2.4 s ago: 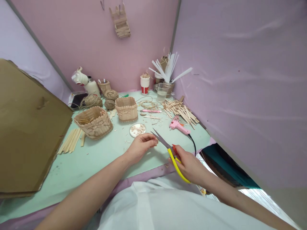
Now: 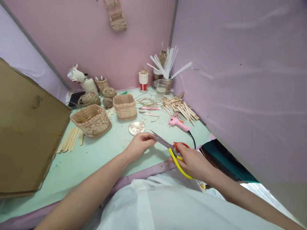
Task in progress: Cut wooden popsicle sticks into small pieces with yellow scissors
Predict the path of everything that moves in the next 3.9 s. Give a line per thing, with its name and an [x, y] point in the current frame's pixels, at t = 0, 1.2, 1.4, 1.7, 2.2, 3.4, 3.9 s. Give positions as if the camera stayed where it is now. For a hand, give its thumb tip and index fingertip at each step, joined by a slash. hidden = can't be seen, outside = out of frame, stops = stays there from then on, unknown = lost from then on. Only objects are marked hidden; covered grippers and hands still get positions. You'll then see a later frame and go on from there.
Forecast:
right hand: [172, 156]/[177, 154] [171, 151]/[177, 155] [167, 157]/[172, 155] [166, 157]/[170, 151] [167, 157]/[170, 152] [169, 157]/[173, 152] [168, 158]/[174, 155]

